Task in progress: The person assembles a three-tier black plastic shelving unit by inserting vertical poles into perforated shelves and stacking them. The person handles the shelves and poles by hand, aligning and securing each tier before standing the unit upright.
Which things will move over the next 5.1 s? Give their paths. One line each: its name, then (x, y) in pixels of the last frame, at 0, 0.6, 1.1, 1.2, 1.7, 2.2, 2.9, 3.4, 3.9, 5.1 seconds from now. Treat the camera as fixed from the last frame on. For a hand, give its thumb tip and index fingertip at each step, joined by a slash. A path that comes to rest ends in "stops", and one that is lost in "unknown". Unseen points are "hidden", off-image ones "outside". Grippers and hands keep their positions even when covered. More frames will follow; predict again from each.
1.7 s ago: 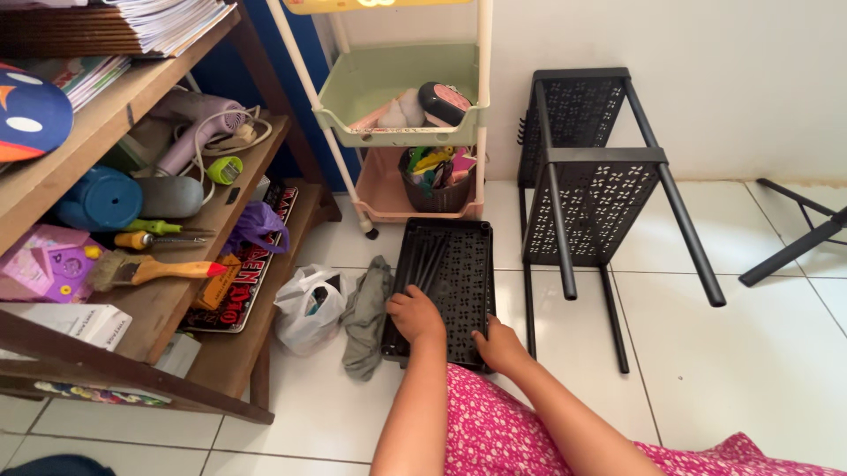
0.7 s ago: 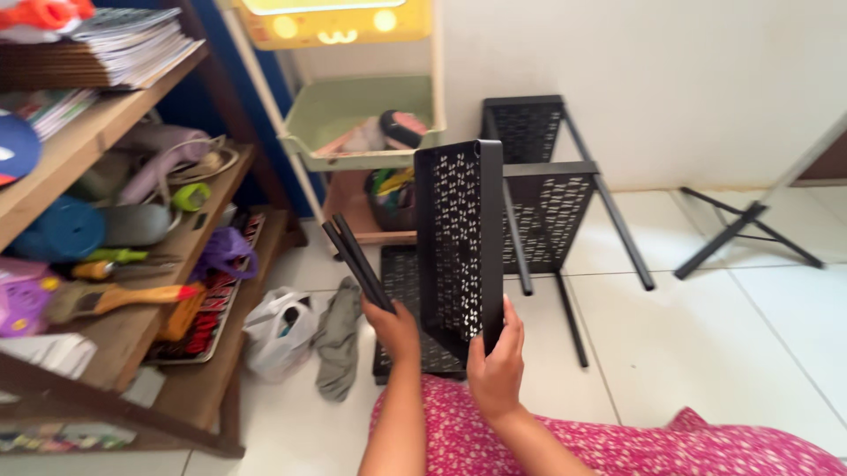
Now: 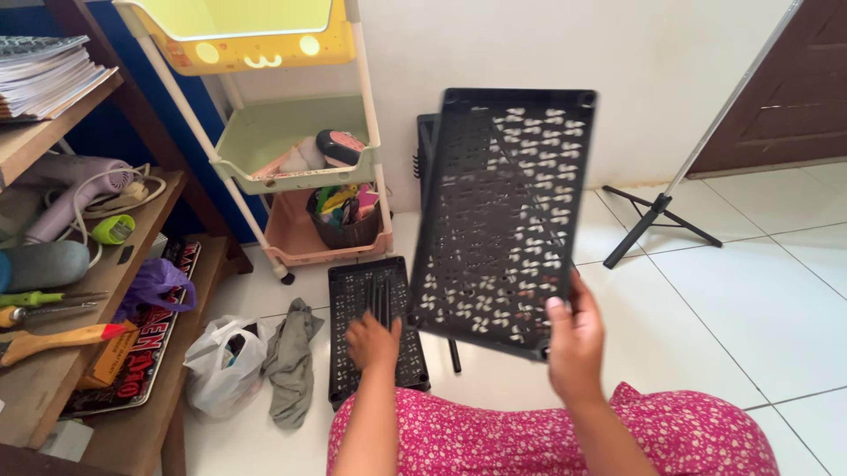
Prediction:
black perforated shelf tray: (503, 222) (712, 255) (631, 316) (596, 310) (529, 314) (515, 315) stops
bundle of black poles: (379, 307) (381, 328) stops
left hand: (396, 324)/(368, 313) (616, 287)/(601, 246) (582, 290)/(558, 259) (551, 287)/(529, 261) (493, 299)/(470, 282) (462, 307)/(446, 286) (465, 307)/(451, 284) (471, 305)/(458, 277) stops
right hand: (554, 301)/(565, 269) (815, 318)/(802, 276) (727, 295)/(700, 283) (686, 280)/(660, 268) (602, 265)/(580, 251) (574, 271)/(561, 254) (575, 273)/(563, 256) (579, 271)/(565, 257) (580, 275)/(561, 258) (579, 282)/(569, 264)

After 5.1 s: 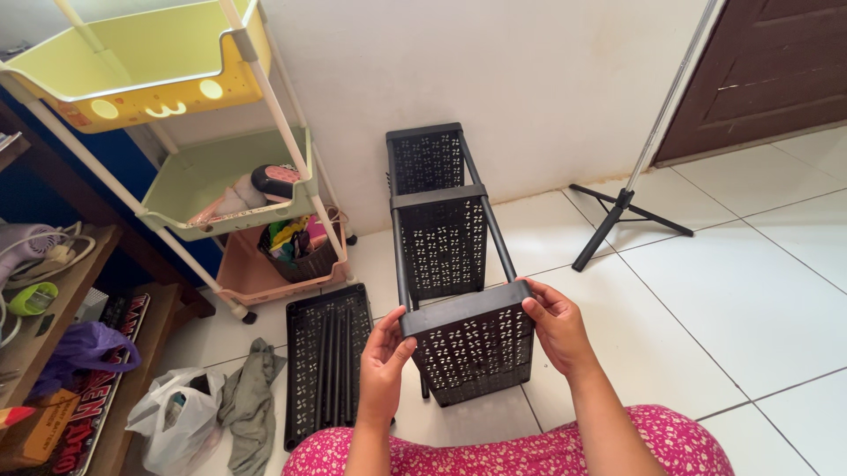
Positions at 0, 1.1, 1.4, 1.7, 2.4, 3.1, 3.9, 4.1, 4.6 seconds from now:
black perforated shelf tray: (470, 344) (469, 341) (469, 342) (469, 342) (468, 344) (467, 345) (464, 356) (464, 357) (458, 362)
left hand: (415, 341)/(404, 309) (412, 342)/(400, 310) (412, 340)/(401, 309) (412, 340)/(404, 307) (395, 321)/(407, 304) (392, 320)/(404, 299) (388, 319)/(402, 302) stops
right hand: (526, 299)/(518, 280) (525, 300)/(513, 289) (526, 303)/(513, 291) (525, 302)/(512, 291) (520, 308)/(507, 294) (515, 315)/(503, 296) (527, 300)/(500, 297) (523, 295)/(502, 300) (522, 305)/(506, 283)

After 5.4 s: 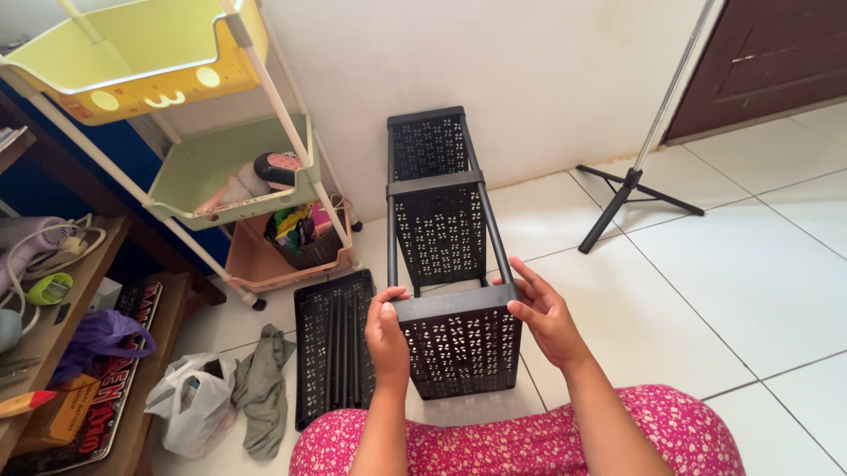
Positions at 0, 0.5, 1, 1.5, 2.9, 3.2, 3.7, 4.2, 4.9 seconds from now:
left hand: (387, 308)/(403, 292) (386, 308)/(403, 295) (390, 306)/(406, 299) (402, 309)/(407, 297) (401, 313)/(408, 292) (400, 312)/(407, 293) (403, 318)/(406, 297) stops
right hand: (510, 306)/(510, 263) (506, 306)/(507, 274) (510, 302)/(508, 277) (514, 300)/(509, 273) (518, 294)/(509, 268) (518, 294)/(509, 268) (517, 289)/(506, 264) stops

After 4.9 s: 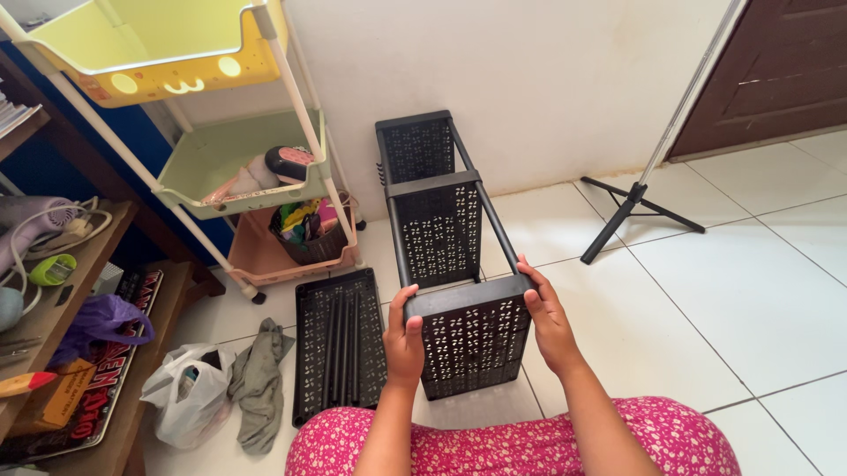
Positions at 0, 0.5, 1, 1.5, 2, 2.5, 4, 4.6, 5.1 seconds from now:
left hand: (415, 319)/(411, 288) (414, 320)/(409, 288) (412, 322)/(409, 290) (411, 321)/(395, 289) stops
right hand: (529, 290)/(516, 265) (529, 290)/(516, 267) (531, 291)/(517, 272) (529, 292)/(519, 268) (527, 293)/(517, 269) (524, 295)/(517, 271) (496, 319)/(511, 278) (525, 290)/(511, 276) (529, 287)/(517, 272)

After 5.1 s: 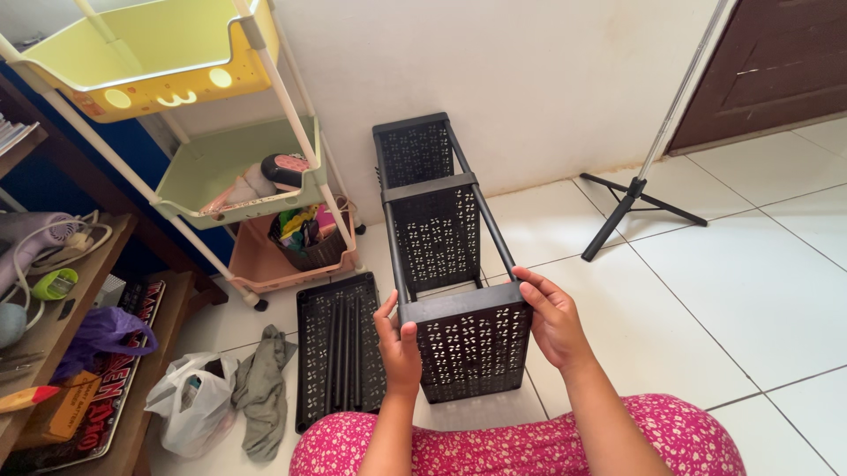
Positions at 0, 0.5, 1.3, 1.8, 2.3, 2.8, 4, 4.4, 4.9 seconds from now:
right hand: (526, 286)/(514, 271) (523, 277)/(503, 277) (524, 275)/(508, 284) (527, 274)/(508, 282) (525, 275)/(509, 284) (528, 276)/(515, 286) (528, 274)/(509, 286) (529, 272)/(507, 288) (527, 273)/(526, 252)

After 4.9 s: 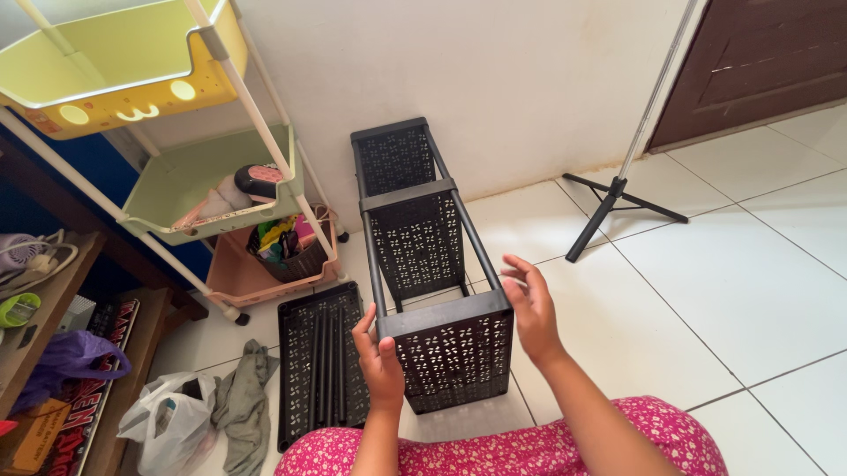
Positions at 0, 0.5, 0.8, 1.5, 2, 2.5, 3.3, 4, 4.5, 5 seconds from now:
black perforated shelf tray: (449, 350) (448, 352) (448, 351) (462, 348) (491, 336) (505, 330) (493, 341) (496, 363) (506, 363) (504, 361)
black two-tier rack frame with poles: (414, 239) (414, 240) (413, 240) (425, 237) (450, 224) (462, 221) (465, 232) (460, 255) stops
left hand: (385, 341)/(372, 309) (385, 342)/(372, 309) (386, 342)/(373, 309) (419, 315)/(404, 291) (503, 286)/(474, 257) (418, 319)/(395, 314) (407, 333)/(403, 324) (416, 342)/(412, 331) (416, 344)/(417, 354) (412, 344)/(415, 361)
right hand: (507, 282)/(506, 260) (488, 289)/(481, 271) (489, 287)/(479, 282) (522, 274)/(506, 279) (547, 273)/(537, 270) (534, 275)/(538, 262) (576, 281)/(577, 280) (591, 306)/(588, 317) (429, 376)/(433, 333) (426, 384)/(418, 354)

